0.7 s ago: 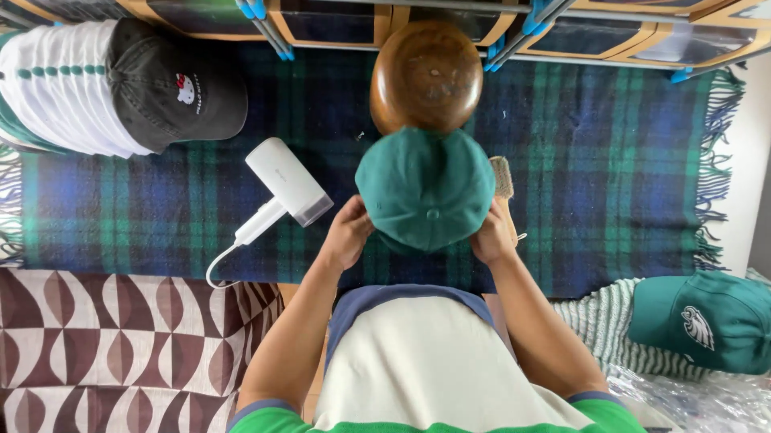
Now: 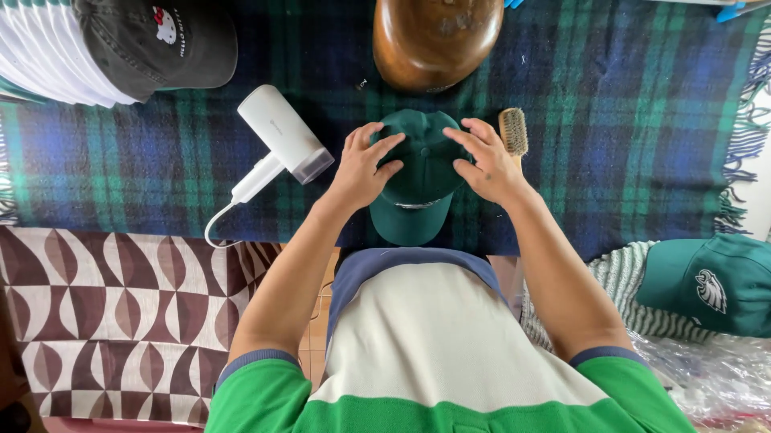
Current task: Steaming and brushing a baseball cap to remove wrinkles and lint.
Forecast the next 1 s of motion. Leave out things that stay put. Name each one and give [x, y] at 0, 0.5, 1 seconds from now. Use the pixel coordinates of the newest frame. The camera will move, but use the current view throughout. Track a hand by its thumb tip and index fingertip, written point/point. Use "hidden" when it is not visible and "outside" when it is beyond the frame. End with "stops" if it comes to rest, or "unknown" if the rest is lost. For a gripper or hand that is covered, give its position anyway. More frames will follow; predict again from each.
green Eagles baseball cap: [417, 172] [416, 189] [427, 191]
left hand: [400, 164]/[400, 136] [400, 161]/[403, 152] [365, 142]/[368, 143]
right hand: [459, 162]/[450, 130] [453, 157]/[449, 144] [484, 132]/[472, 111]

